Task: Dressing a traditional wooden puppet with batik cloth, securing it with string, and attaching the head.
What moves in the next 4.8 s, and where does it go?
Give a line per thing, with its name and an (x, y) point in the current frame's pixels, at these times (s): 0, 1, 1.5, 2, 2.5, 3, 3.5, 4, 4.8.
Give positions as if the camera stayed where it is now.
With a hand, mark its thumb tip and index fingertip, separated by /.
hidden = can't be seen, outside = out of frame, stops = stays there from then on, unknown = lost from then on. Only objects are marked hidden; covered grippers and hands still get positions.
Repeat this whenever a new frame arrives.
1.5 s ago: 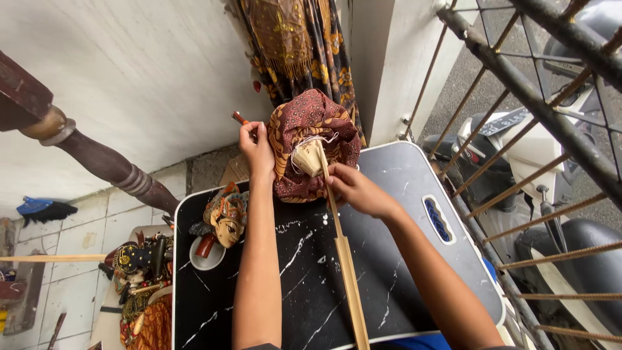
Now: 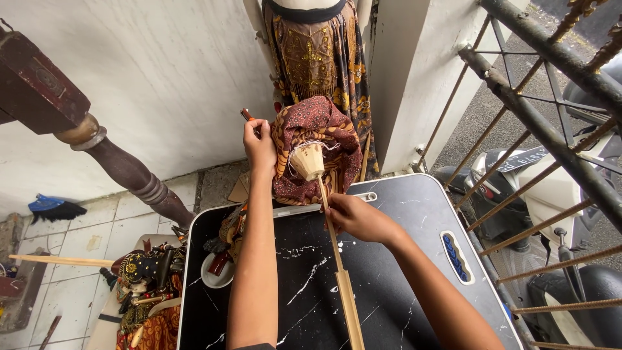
wooden puppet body with batik skirt: (314, 148) (340, 218) (343, 224) (334, 238) (343, 236) (339, 245) (342, 242) (341, 251) (339, 248)
long wooden puppet rod: (342, 274) (354, 312) (355, 324) (351, 329) (346, 325) (349, 332) (351, 348) outside outside
left hand: (262, 122)/(263, 122) (306, 191)/(308, 190) (308, 196)/(305, 191) (331, 255)/(306, 193) (341, 245)/(322, 202) (320, 200)/(324, 187) (294, 201)/(325, 188) (291, 219)/(303, 199) (319, 253)/(307, 210)
right hand: (328, 212)/(324, 216) (385, 232)/(382, 239) (357, 213)/(353, 182) (353, 265)/(339, 195) (346, 226)/(346, 181) (319, 219)/(313, 189) (360, 205)/(356, 183) (344, 218)/(340, 179) (346, 195)/(349, 182)

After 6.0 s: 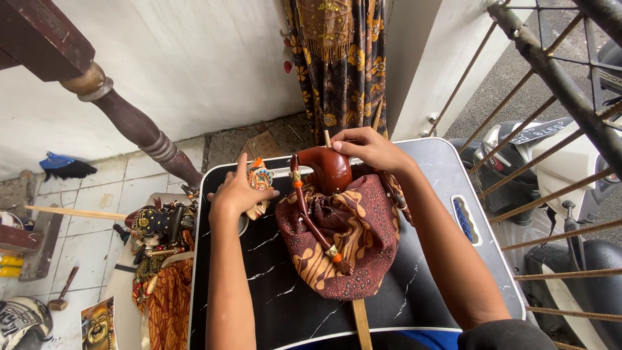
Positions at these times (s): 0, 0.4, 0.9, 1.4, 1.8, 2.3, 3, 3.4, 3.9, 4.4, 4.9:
wooden puppet body with batik skirt: (337, 209) (338, 210) (339, 207) (341, 205) (336, 204) (336, 204) (334, 208) (334, 216) (339, 217) (352, 219) (362, 215)
long wooden puppet rod: (361, 316) (361, 316) (361, 316) (361, 316) (361, 316) (361, 316) (361, 316) (361, 316) (361, 329) (370, 341) (380, 334)
painted puppet head with crown: (256, 187) (265, 163) (303, 92) (315, 73) (312, 71) (319, 84) (314, 94) (316, 101) (323, 98) (338, 97) (356, 94)
left hand: (279, 195)/(244, 154) (279, 161)/(249, 139) (302, 67)/(284, 72) (311, 42)/(295, 55) (313, 41)/(293, 51) (325, 64)/(287, 58) (318, 72)/(309, 65) (318, 88)/(310, 72) (325, 82)/(318, 66) (333, 79)/(327, 70) (305, 216)/(300, 214)
right hand: (333, 143)/(328, 148) (335, 142)/(330, 148) (338, 142)/(329, 142) (336, 141)/(327, 142) (333, 141)/(323, 144) (333, 139)/(324, 142) (327, 150)/(321, 149) (328, 156)/(324, 160) (337, 136)/(328, 142) (355, 100)/(348, 62) (364, 96)/(370, 63)

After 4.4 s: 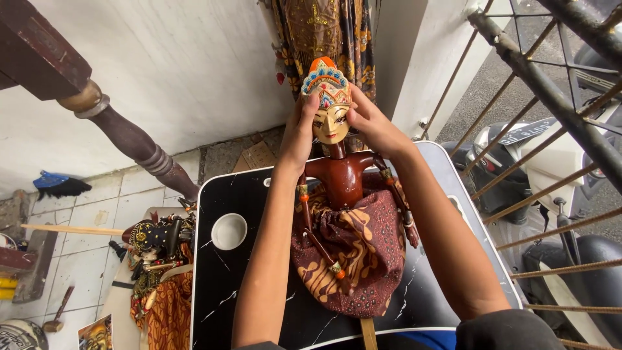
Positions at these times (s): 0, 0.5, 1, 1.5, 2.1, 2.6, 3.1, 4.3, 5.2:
wooden puppet body with batik skirt: (347, 220) (357, 216) (365, 208) (372, 191) (362, 145) (349, 167) (355, 167) (359, 167) (363, 160)
long wooden puppet rod: (368, 332) (378, 326) (375, 328) (368, 313) (291, 262) (238, 227) (244, 214) (220, 230) (225, 224)
painted puppet head with crown: (328, 104) (343, 101) (350, 95) (369, 66) (440, 27) (438, 96) (461, 117) (490, 109) (499, 102)
left hand: (322, 88)/(317, 79) (302, 220)/(298, 218) (370, 270)/(365, 244) (381, 227)/(383, 214) (340, 173)/(336, 177) (307, 180)/(307, 188) (303, 182)/(300, 161) (292, 204)/(267, 212) (297, 192)/(279, 201)
right hand: (344, 106)/(336, 72) (352, 102)/(357, 72) (370, 105)/(356, 75) (389, 82)/(385, 39) (452, 48)/(433, 23) (484, 105)/(433, 78) (493, 124)/(457, 89) (523, 115)/(482, 88) (534, 119)/(477, 86)

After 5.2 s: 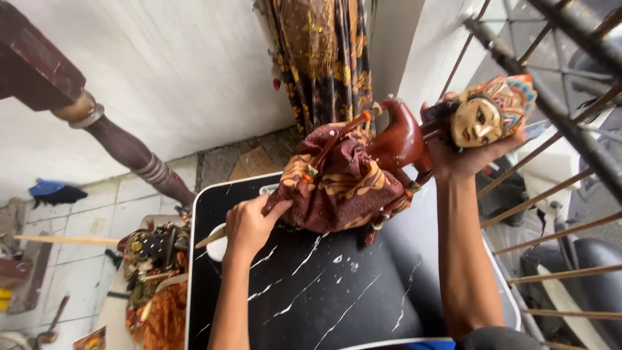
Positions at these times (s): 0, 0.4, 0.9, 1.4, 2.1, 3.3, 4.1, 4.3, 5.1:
wooden puppet body with batik skirt: (355, 170) (348, 164) (306, 150) (288, 97) (300, 97) (281, 106) (310, 123) (310, 128) (326, 148)
long wooden puppet rod: (215, 236) (220, 241) (212, 267) (266, 214) hidden hidden hidden hidden (310, 312)
painted puppet head with crown: (489, 114) (479, 78) (381, 33) outside hidden hidden hidden hidden outside
left hand: (289, 202)/(272, 210) (280, 201)/(266, 217) (252, 204)/(252, 215) (250, 189)/(270, 194) (265, 189)/(279, 172) (268, 190)/(279, 181) (281, 199)/(291, 184) (293, 206)/(293, 187) (253, 218)/(291, 202)
right hand: (524, 132)/(467, 98) (532, 88)/(476, 51) (373, 126)/(417, 67) (313, 170)/(342, 127) (319, 244)/(324, 249) (351, 176)/(320, 176) (336, 136)/(365, 95) (309, 106)/(327, 58) (323, 86)/(330, 56)

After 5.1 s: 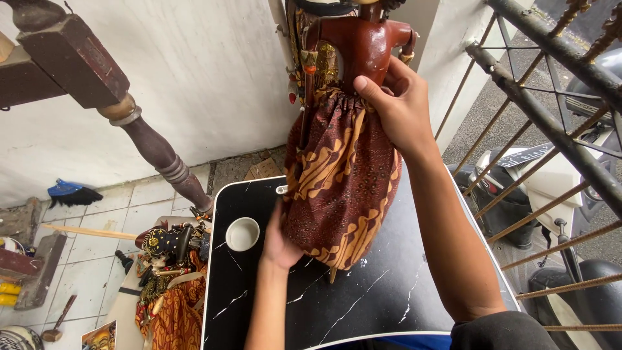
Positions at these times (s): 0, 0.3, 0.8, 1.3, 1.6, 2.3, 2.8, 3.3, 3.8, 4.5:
wooden puppet body with batik skirt: (350, 136) (353, 141) (363, 138) (369, 134) (367, 138) (372, 142) (359, 156) (327, 157) (299, 151) (271, 141)
painted puppet head with crown: (377, 3) hidden hidden hidden hidden hidden hidden (311, 12) hidden hidden
left hand: (282, 200)/(314, 190) (295, 273)/(305, 245) (278, 269)/(276, 228) (267, 311)/(281, 266) (267, 236)/(270, 218) (347, 307)/(346, 290) (352, 202)/(345, 184) (314, 175)/(320, 168) (279, 163)/(289, 159) (252, 156)/(259, 152)
right hand: (354, 80)/(360, 58) (370, 71)/(375, 47) (394, 62)/(393, 47) (403, 58)/(405, 42) (381, 70)/(387, 52) (376, 67)/(381, 47) (357, 83)/(367, 62) (367, 125)/(353, 110) (340, 166)/(330, 175) (357, 195)/(359, 182)

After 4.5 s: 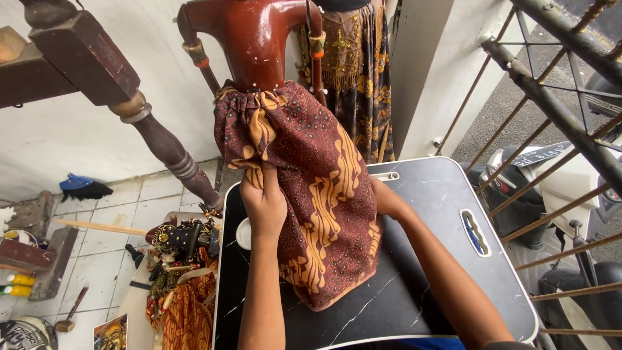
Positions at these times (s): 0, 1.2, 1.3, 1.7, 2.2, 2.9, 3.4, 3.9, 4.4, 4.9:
wooden puppet body with batik skirt: (284, 141) (338, 154) (335, 157) (331, 157) (333, 161) (343, 162) (306, 173) (179, 204) (17, 292) outside
painted puppet head with crown: hidden (311, 1) (306, 2) (317, 8) (332, 15) (384, 9) (300, 13) (79, 42) outside outside
left hand: (267, 158)/(274, 155) (328, 172)/(336, 171) (328, 176)/(333, 168) (322, 184)/(323, 176) (322, 191)/(325, 182) (316, 243)/(299, 196) (254, 164)/(246, 133) (104, 191)/(95, 160) outside outside
right hand: (370, 195)/(371, 182) (332, 144)/(339, 91) (328, 147)/(334, 92) (320, 139)/(336, 75) (324, 144)/(346, 81) (341, 138)/(372, 70) (299, 147)/(323, 77) (165, 179)/(166, 104) outside outside

